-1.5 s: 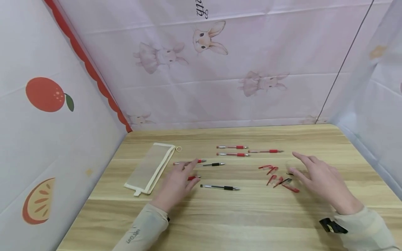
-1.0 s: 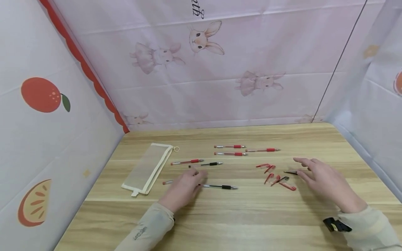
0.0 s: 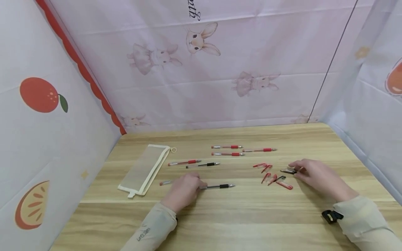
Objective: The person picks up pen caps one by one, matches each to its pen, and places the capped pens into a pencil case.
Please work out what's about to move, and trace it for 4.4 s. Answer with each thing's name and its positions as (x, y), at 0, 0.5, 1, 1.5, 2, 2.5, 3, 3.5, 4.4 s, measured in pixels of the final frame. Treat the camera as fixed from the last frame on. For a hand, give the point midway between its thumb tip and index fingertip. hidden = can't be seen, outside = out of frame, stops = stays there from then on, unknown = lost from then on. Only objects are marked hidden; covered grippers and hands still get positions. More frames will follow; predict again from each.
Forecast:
black gel pen: (215, 187) (212, 186) (211, 187) (208, 182) (207, 177) (210, 178) (214, 178) (220, 180) (224, 182)
clear pen cap with black clip: (289, 171) (289, 171) (290, 174) (294, 175) (281, 174) (269, 178) (260, 179) (253, 181) (248, 184)
left hand: (202, 186) (197, 188) (195, 188) (195, 184) (192, 180) (194, 180) (197, 180) (203, 182) (206, 183)
right hand: (288, 170) (287, 171) (289, 174) (293, 176) (281, 174) (269, 177) (262, 178) (254, 182) (249, 184)

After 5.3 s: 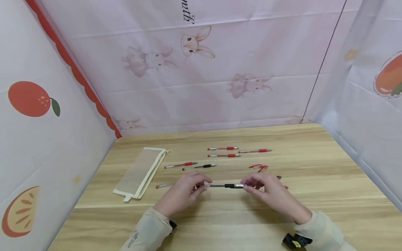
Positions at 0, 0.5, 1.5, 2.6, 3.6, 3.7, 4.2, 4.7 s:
black gel pen: (223, 185) (224, 188) (225, 189) (226, 189) (219, 194) (218, 195) (215, 196) (215, 196)
clear pen cap with black clip: (239, 186) (238, 187) (239, 189) (240, 188) (233, 193) (232, 194) stops
left hand: (207, 185) (209, 189) (210, 191) (211, 192) (205, 196) (202, 197) stops
right hand: (240, 186) (240, 188) (240, 189) (241, 190) (244, 190) (244, 189) (255, 186) (258, 183)

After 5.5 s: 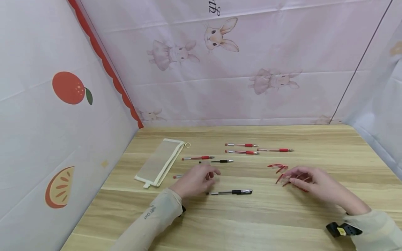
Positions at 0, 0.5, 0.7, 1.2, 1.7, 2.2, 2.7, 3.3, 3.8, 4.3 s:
left hand: (215, 177) (210, 169) (208, 166) (205, 162) (204, 163) (205, 164) (207, 164) (205, 164) (201, 163) (202, 166)
right hand: (284, 177) (288, 173) (290, 172) (295, 171) (295, 174) (293, 177) stops

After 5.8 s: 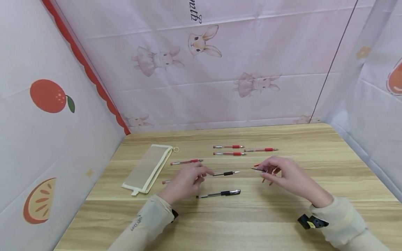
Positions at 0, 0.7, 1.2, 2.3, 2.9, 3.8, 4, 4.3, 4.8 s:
black gel pen: (220, 174) (226, 178) (228, 179) (228, 181) (230, 183) (225, 177) (221, 173) (216, 171) (217, 171)
clear pen cap with black clip: (259, 169) (248, 176) (247, 177) (244, 180) (245, 181) (238, 177) (234, 172) (230, 169) (229, 171)
left hand: (205, 177) (210, 179) (212, 180) (213, 182) (215, 183) (209, 178) (206, 175) stops
right hand: (256, 173) (248, 176) (245, 179) (241, 181) (243, 183) (246, 178) (251, 177) (258, 177) (265, 175)

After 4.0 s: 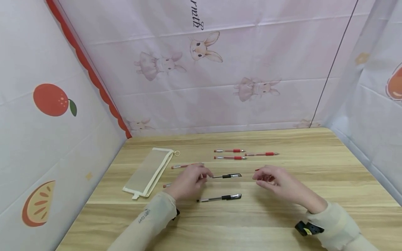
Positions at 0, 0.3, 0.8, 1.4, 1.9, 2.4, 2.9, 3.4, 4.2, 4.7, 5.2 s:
red gel pen: (168, 185) (168, 185) (168, 185) (168, 185) (168, 185) (168, 185) (168, 185) (168, 185) (179, 183) stops
left hand: (207, 178) (204, 176) (205, 176) (210, 177) (212, 178) (211, 176) (201, 175) (190, 177) (171, 185) stops
right hand: (252, 181) (259, 180) (266, 179) (269, 179) (270, 180) (270, 180) (269, 179) (273, 180) (284, 188) stops

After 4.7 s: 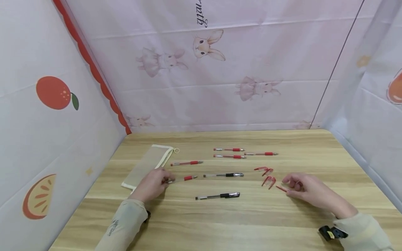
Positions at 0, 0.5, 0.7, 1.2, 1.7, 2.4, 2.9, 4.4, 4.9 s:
red gel pen: (180, 179) (180, 180) (180, 179) (180, 180) (179, 177) (183, 173) (191, 173) (217, 178) (217, 179)
clear pen cap with red clip: (283, 188) (284, 188) (284, 189) (284, 189) (284, 187) (281, 183) (274, 178) (239, 177) (238, 178)
left hand: (169, 182) (169, 182) (169, 182) (169, 182) (167, 180) (172, 177) (178, 176) (203, 180) (203, 180)
right hand: (280, 188) (281, 190) (281, 190) (281, 191) (280, 189) (278, 184) (272, 178) (240, 178) (238, 179)

